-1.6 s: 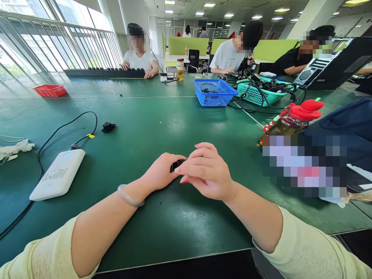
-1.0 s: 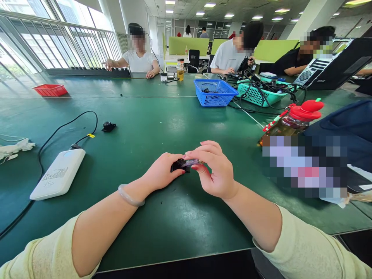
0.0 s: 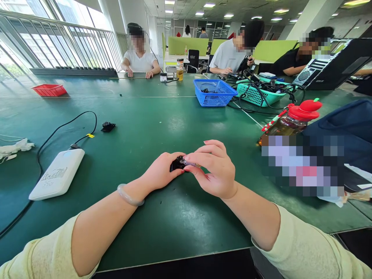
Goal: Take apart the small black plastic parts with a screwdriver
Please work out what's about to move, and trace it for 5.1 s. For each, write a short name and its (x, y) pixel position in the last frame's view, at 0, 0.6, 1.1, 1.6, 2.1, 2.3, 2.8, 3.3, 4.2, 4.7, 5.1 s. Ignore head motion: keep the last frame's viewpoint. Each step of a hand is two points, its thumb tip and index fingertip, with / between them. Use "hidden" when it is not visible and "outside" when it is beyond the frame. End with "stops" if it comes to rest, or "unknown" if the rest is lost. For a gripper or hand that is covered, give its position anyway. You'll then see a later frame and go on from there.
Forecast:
clear-handled screwdriver: (189, 163) (198, 150) (197, 154) (193, 156) (188, 154) (189, 153) (195, 152) (191, 152) (197, 155) (184, 162) (195, 155)
left hand: (183, 168)/(187, 162) (182, 171)/(184, 153) (182, 170)/(185, 152) (182, 170)/(185, 155) (180, 172)/(186, 162) (181, 171)/(188, 163) (180, 172)/(186, 160) (180, 172)/(186, 161) (180, 171)/(185, 156) (181, 169)/(184, 163) (180, 171)/(185, 158)
right hand: (187, 161)/(185, 160) (198, 148)/(196, 142) (199, 152)/(194, 144) (192, 156)/(184, 149) (191, 155)/(179, 147) (188, 155)/(181, 146) (196, 153)/(188, 143) (189, 154)/(183, 145) (198, 155)/(194, 140) (188, 161)/(173, 152) (196, 155)/(188, 143)

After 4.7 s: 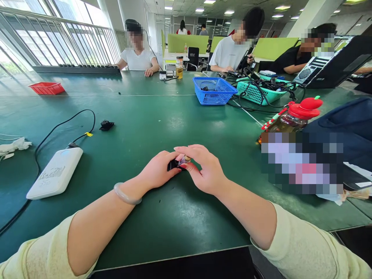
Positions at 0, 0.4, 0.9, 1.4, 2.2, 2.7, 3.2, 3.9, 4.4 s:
clear-handled screwdriver: (183, 160) (194, 154) (190, 150) (220, 137) (213, 137) (205, 141) (205, 142) (203, 144) (202, 145)
black plastic housing: (176, 164) (179, 164) (179, 164) (179, 159) (179, 162) (181, 163) (129, 147) (96, 156) (94, 155)
thin black plastic frame: hidden hidden hidden (179, 154) (168, 159) hidden hidden (91, 168) (91, 168)
left hand: (180, 168)/(183, 162) (179, 170)/(184, 157) (179, 168)/(185, 154) (179, 160)/(182, 150) (163, 161)/(172, 156) (184, 168)/(188, 157) (133, 147)/(134, 143) (101, 144)/(94, 145) (87, 147)/(89, 146)
right hand: (186, 160)/(172, 150) (195, 154)/(187, 141) (189, 152)/(182, 138) (225, 135)/(227, 122) (213, 131)/(216, 122) (207, 132)/(211, 125) (206, 134)/(209, 125) (203, 135)/(206, 126) (203, 137)/(205, 127)

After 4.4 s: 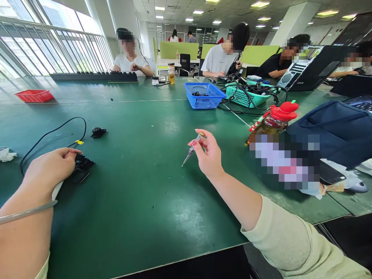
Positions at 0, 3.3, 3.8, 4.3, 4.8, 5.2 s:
black plastic housing: (84, 164) (86, 167) (86, 167) (84, 164) (85, 167) (158, 182)
thin black plastic frame: (81, 177) hidden (79, 156) hidden hidden hidden
right hand: (193, 141)/(195, 132) (191, 142)/(191, 133) (190, 143)/(190, 134) (190, 144)/(190, 134) (190, 143)/(190, 134) (186, 148)/(186, 134)

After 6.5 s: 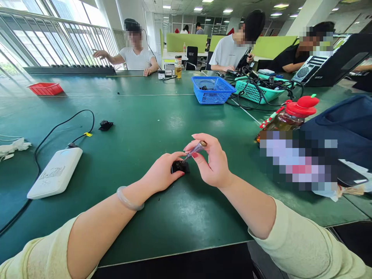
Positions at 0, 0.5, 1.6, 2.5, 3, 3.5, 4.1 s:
right hand: (194, 152)/(191, 139) (190, 152)/(190, 138) (187, 156)/(185, 148) (192, 157)/(185, 152) (193, 156)/(187, 152) (198, 152)/(197, 143) (195, 155)/(191, 150)

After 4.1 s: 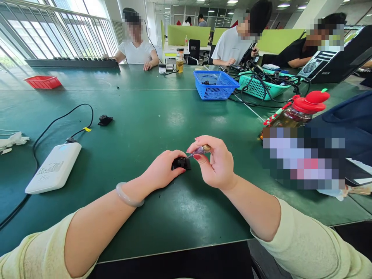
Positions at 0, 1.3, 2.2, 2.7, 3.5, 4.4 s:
clear-handled screwdriver: (198, 152) (195, 152) (195, 147) (198, 152) (181, 183) (201, 159)
right hand: (197, 152)/(194, 146) (195, 153)/(190, 141) (193, 148)/(194, 138) (197, 153)/(196, 144) (176, 179)/(177, 184) (188, 154)/(195, 164)

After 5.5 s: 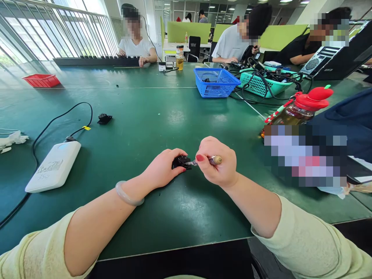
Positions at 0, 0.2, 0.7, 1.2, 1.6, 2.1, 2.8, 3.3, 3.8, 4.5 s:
clear-handled screwdriver: (203, 162) (205, 160) (217, 143) (199, 148) (198, 147) (194, 147) (195, 149) (190, 152) (202, 151) (189, 152)
small black plastic insert: hidden (181, 156) (192, 154) (190, 147) (190, 147) (190, 147) (190, 147) (190, 147) (190, 147) hidden
left hand: (185, 167)/(186, 159) (184, 168)/(187, 154) (183, 168)/(186, 145) (182, 169)/(188, 146) (181, 169)/(185, 150) (181, 169)/(178, 158) (182, 169)/(180, 160) stops
right hand: (196, 154)/(199, 167) (200, 153)/(201, 166) (218, 125)/(213, 148) (186, 142)/(194, 152) (184, 145)/(190, 140) (193, 142)/(191, 131) (190, 147)/(188, 142) (179, 155)/(182, 146) (197, 151)/(193, 138) (179, 154)/(179, 137)

